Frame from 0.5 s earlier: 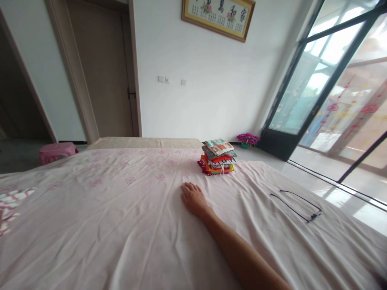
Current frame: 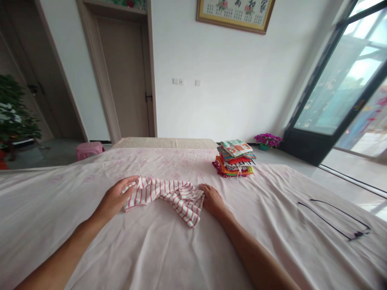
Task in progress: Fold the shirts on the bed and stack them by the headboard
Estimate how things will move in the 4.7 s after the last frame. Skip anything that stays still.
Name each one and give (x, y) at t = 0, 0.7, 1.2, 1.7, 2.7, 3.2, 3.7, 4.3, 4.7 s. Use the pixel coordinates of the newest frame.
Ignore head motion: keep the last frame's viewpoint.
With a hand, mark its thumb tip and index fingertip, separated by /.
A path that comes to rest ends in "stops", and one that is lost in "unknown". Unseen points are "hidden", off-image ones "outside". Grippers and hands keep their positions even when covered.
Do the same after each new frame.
red and white striped shirt: (168, 196) (167, 196) (163, 190) (157, 200) (174, 195) (173, 193) (169, 192) (169, 198) (169, 198)
left hand: (136, 186)/(137, 178) (123, 200)/(126, 197) (98, 185)/(100, 179) (105, 147)/(101, 134) (150, 190)/(151, 183) (142, 200)/(141, 196) (118, 216)/(126, 216) (156, 191)/(163, 188) (152, 186)/(150, 178)
right hand: (203, 195)/(199, 187) (200, 195)/(197, 191) (207, 181)/(206, 185) (212, 157)/(212, 160) (199, 164)/(197, 163) (213, 197)/(209, 196) (217, 205)/(212, 207) (179, 198)/(173, 189) (189, 184)/(189, 176)

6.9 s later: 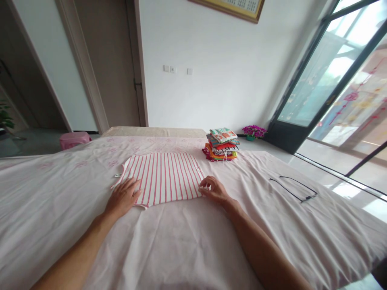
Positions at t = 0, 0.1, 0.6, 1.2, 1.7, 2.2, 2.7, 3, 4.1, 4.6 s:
red and white striped shirt: (162, 177) (162, 177) (163, 177) (161, 178) (161, 178) (161, 176) (163, 169) stops
left hand: (140, 190)/(141, 181) (139, 189)/(141, 182) (138, 189)/(140, 181) (120, 190)/(120, 180) (106, 205)/(119, 199) (116, 194)/(119, 193) (126, 174)/(124, 177) (125, 176)/(123, 177) (134, 173)/(137, 167) (141, 186)/(144, 174)
right hand: (201, 189)/(201, 187) (200, 196)/(199, 190) (211, 193)/(207, 198) (195, 199)/(190, 184) (205, 196)/(196, 195) (199, 187)/(198, 189) (193, 166)/(194, 169) (193, 169)/(193, 166) (192, 167)/(191, 161) (186, 177)/(184, 167)

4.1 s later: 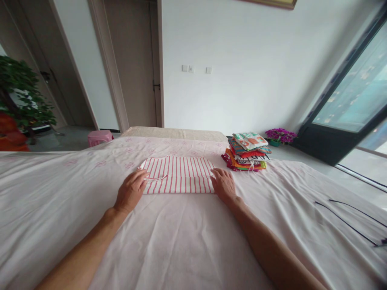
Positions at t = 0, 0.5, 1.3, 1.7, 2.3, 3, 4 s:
red and white striped shirt: (178, 176) (177, 176) (176, 180) (178, 182) (178, 182) (178, 183) (176, 187)
left hand: (147, 181)/(151, 174) (153, 195)/(157, 182) (129, 197)/(137, 196) (168, 196)/(172, 186) (159, 178)/(155, 170) (148, 165)/(150, 161) (139, 175)/(142, 173)
right hand: (211, 177)/(210, 171) (203, 189)/(201, 177) (223, 197)/(212, 194) (194, 196)/(190, 183) (202, 180)/(203, 172) (204, 162)/(203, 159) (210, 173)/(205, 173)

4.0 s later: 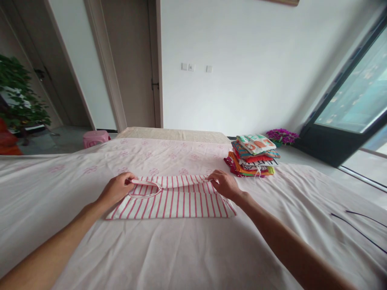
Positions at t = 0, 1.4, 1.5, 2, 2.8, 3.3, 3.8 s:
left hand: (133, 183)/(136, 181) (174, 189)/(176, 182) (170, 191)/(171, 181) (158, 195)/(156, 182) (154, 199)/(164, 191) stops
right hand: (212, 180)/(208, 180) (181, 190)/(184, 178) (189, 188)/(192, 177) (212, 185)/(214, 177) (216, 186)/(218, 186) (215, 185)/(216, 187) unknown

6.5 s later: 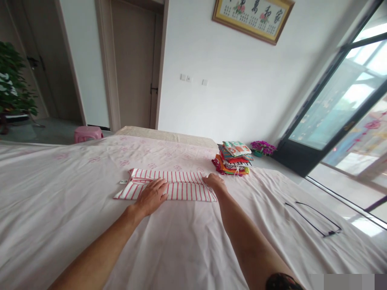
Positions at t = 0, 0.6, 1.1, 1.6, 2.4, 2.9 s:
red and white striped shirt: (172, 185) (168, 185) (155, 184) (158, 184) (159, 182) (168, 182)
left hand: (167, 194)/(169, 185) (163, 188)/(168, 181) (150, 171)/(152, 169) (153, 179)/(156, 170) (142, 173)/(144, 166) (135, 174)/(135, 166)
right hand: (204, 177)/(209, 179) (199, 177)/(199, 179) (167, 164)/(167, 167) (168, 187)/(168, 177) (176, 179)/(176, 178) (180, 165)/(180, 164)

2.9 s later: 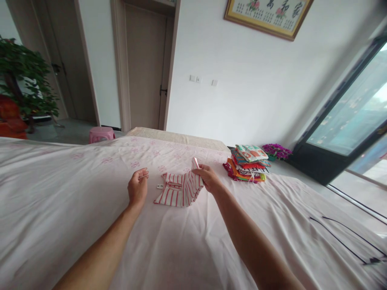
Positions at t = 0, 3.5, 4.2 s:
red and white striped shirt: (180, 188) (252, 151) (251, 151)
right hand: (192, 171)/(192, 169) (267, 144)/(271, 138) (261, 149)/(256, 146)

